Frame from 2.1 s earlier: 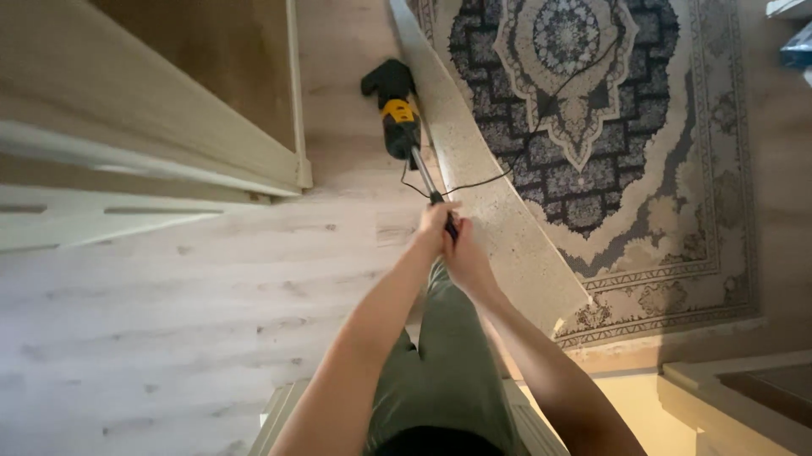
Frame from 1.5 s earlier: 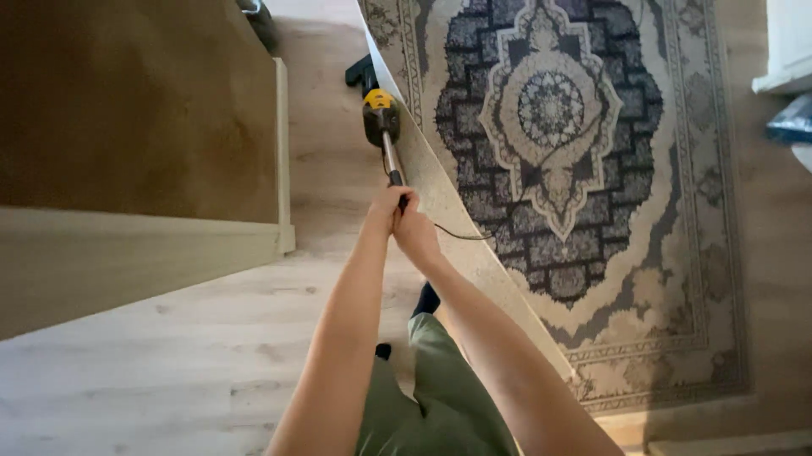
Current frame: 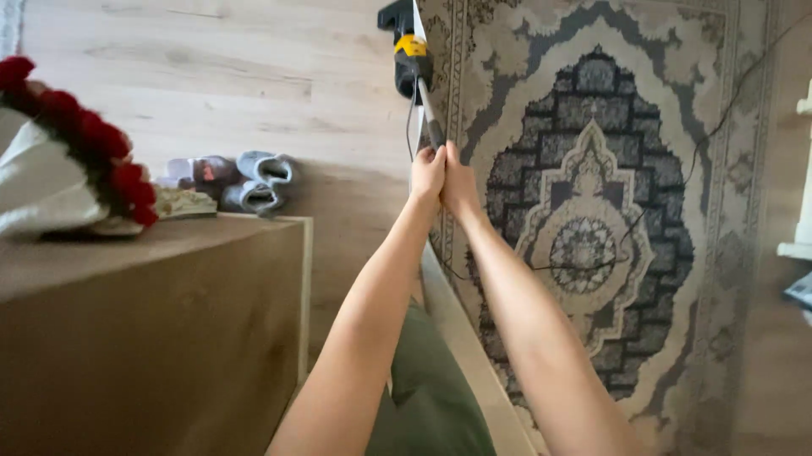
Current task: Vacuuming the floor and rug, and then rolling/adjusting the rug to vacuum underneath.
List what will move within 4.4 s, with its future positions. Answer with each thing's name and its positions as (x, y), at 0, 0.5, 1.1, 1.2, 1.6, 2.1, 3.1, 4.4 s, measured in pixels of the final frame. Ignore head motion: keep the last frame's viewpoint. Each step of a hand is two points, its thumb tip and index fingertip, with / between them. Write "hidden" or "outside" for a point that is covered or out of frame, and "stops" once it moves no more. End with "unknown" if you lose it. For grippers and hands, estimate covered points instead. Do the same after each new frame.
yellow and black stick vacuum: (414, 67) outside outside outside outside outside (475, 182) (473, 175)
left hand: (445, 147)/(444, 148) (451, 9)/(447, 15) (347, 16)/(348, 18) (347, 22)/(348, 24) (366, 23)/(368, 25) (462, 16)/(472, 24) (497, 182)/(500, 185) (515, 190)/(522, 199)
right hand: (438, 168)/(447, 144) (454, 8)/(458, 9) outside outside outside (498, 51)/(496, 4) (566, 248)/(548, 213) (528, 226)/(526, 199)

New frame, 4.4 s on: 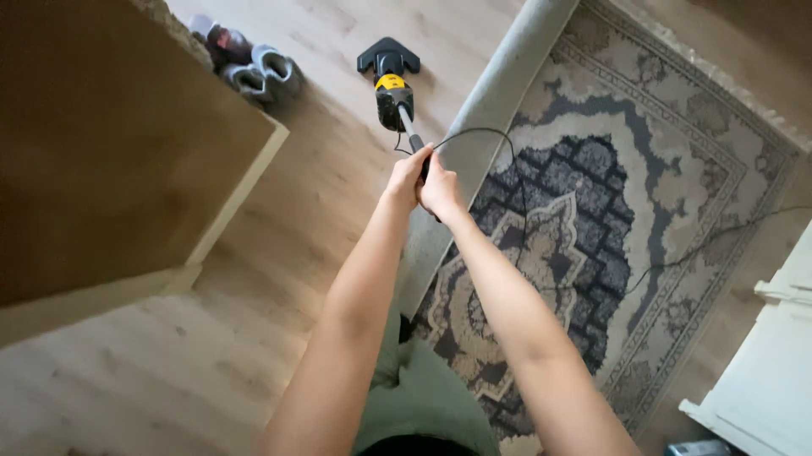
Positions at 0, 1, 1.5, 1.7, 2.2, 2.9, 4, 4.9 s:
yellow and black stick vacuum: (395, 103) (372, 11) (347, 209) (348, 246) (344, 220) (323, 84) outside (314, 9)
pair of fluffy grey slipper boots: (260, 76) (260, 76) (260, 76) (260, 76) (260, 76) (260, 76) (260, 76) (279, 82)
left hand: (428, 144)/(431, 159) (408, 49)/(411, 68) (413, 185)/(419, 191) (407, 217)/(415, 221) (384, 227)/(389, 233) (357, 142)/(361, 154) (313, 49)/(311, 56) (291, 93)/(277, 101)
right hand: (419, 175)/(431, 155) (399, 59)/(403, 66) (404, 208)/(399, 211) (400, 253)/(395, 243) (362, 275)/(368, 255) (341, 161)/(350, 150) outside (305, 37)/(315, 38)

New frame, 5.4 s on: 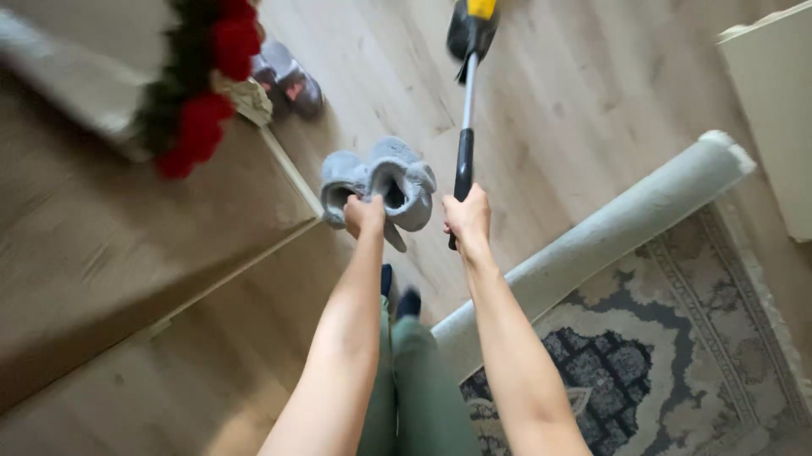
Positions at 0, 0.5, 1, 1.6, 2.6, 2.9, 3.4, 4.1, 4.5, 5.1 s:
yellow and black stick vacuum: (475, 30) (410, 322) outside (348, 421) (392, 383) (390, 348) (521, 404) (493, 295) (456, 70) (408, 15)
pair of fluffy grey slipper boots: (376, 187) (377, 328) (350, 445) (357, 428) (385, 399) (381, 395) (419, 384) (430, 324) (374, 222) (328, 143)
left hand: (377, 191)/(358, 192) (383, 334)/(361, 334) (356, 454)/(353, 448) (360, 445)/(351, 435) (386, 413)/(379, 416) (382, 418)/(372, 414) (429, 415)/(414, 410) (441, 341)/(424, 341) (377, 221)/(364, 226) (332, 157)/(319, 155)
right hand: (449, 192)/(455, 191) (456, 446)/(458, 442) outside outside outside (460, 401)/(476, 412) (659, 440)/(680, 428) (550, 345)/(542, 366) (479, 218)/(480, 230) (394, 151)/(398, 162)

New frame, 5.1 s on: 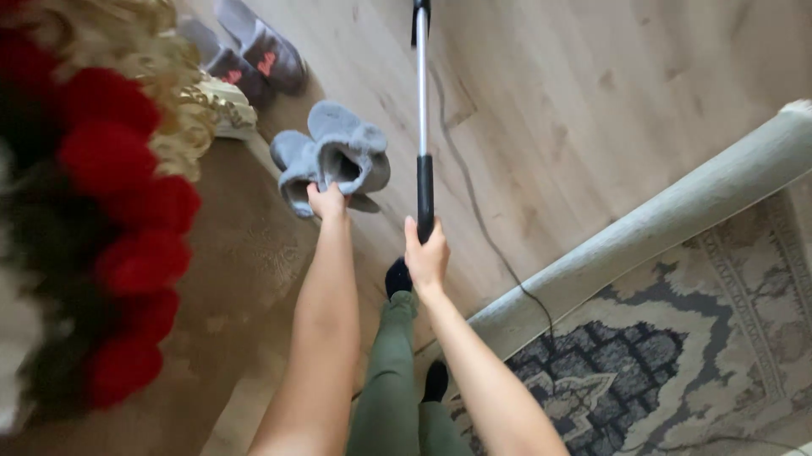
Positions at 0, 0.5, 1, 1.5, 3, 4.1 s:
yellow and black stick vacuum: (421, 32) (428, 68) outside (695, 334) outside outside
left hand: (336, 182)/(321, 179) (364, 155)/(372, 162) (537, 204)/(515, 160) (701, 418)/(672, 380) outside outside
right hand: (409, 219)/(415, 228) (412, 174)/(422, 179) (515, 243)/(536, 223) outside/(691, 443) outside outside

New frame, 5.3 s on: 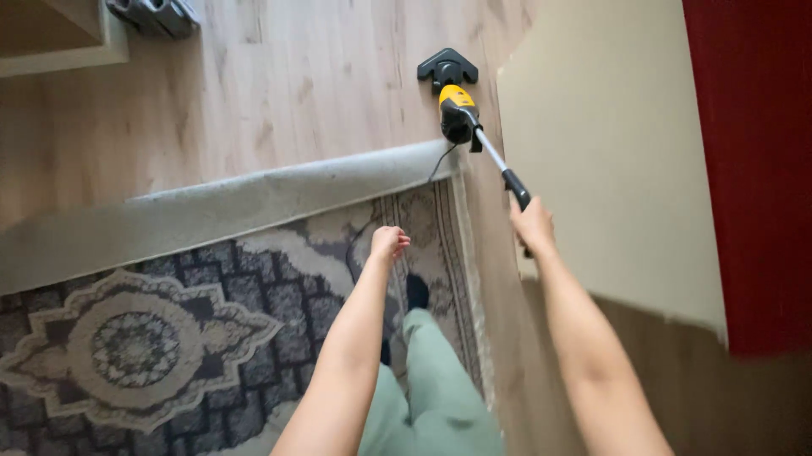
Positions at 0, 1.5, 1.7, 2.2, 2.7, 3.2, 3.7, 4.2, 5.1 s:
yellow and black stick vacuum: (459, 117) (443, 66) (460, 63) (439, 70) (442, 67) (447, 50) stops
patterned grey and navy rug: (159, 348) (302, 234) (309, 219) (206, 334) stops
left hand: (400, 228)/(405, 230) (337, 131)/(331, 132) (351, 109)/(343, 104) (407, 127)/(410, 134) (394, 135)/(395, 138) (356, 141)/(335, 123) (82, 202)/(16, 200) outside outside
right hand: (509, 202)/(524, 210) (426, 151)/(425, 145) (474, 150)/(465, 142) (420, 180)/(423, 175) (411, 169)/(424, 162) (372, 152)/(369, 125) (107, 209)/(49, 175) outside outside

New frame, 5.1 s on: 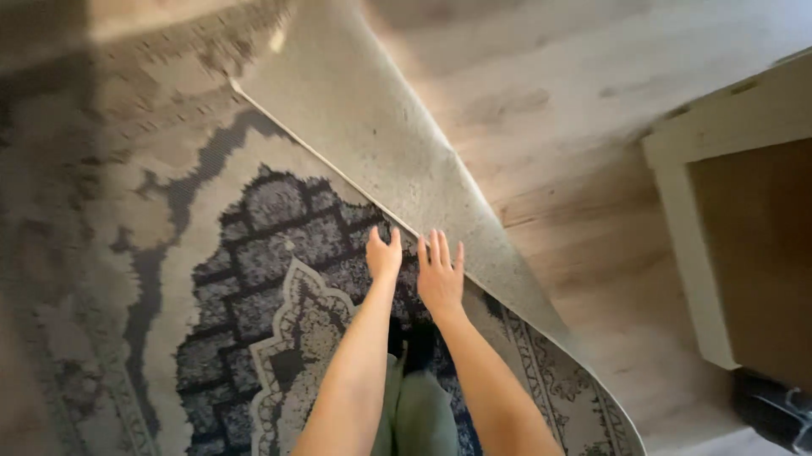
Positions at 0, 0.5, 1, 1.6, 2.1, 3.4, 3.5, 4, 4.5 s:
patterned grey and navy rug: (304, 317) (324, 261) (354, 224) outside stops
left hand: (397, 232)/(373, 229) (372, 198)/(372, 209) (474, 114)/(463, 102) (554, 194)/(550, 176) (746, 425)/(782, 392) outside outside outside outside
right hand: (426, 264)/(423, 237) (409, 227)/(405, 206) (497, 167)/(503, 155) (574, 214)/(608, 188) outside outside outside outside outside

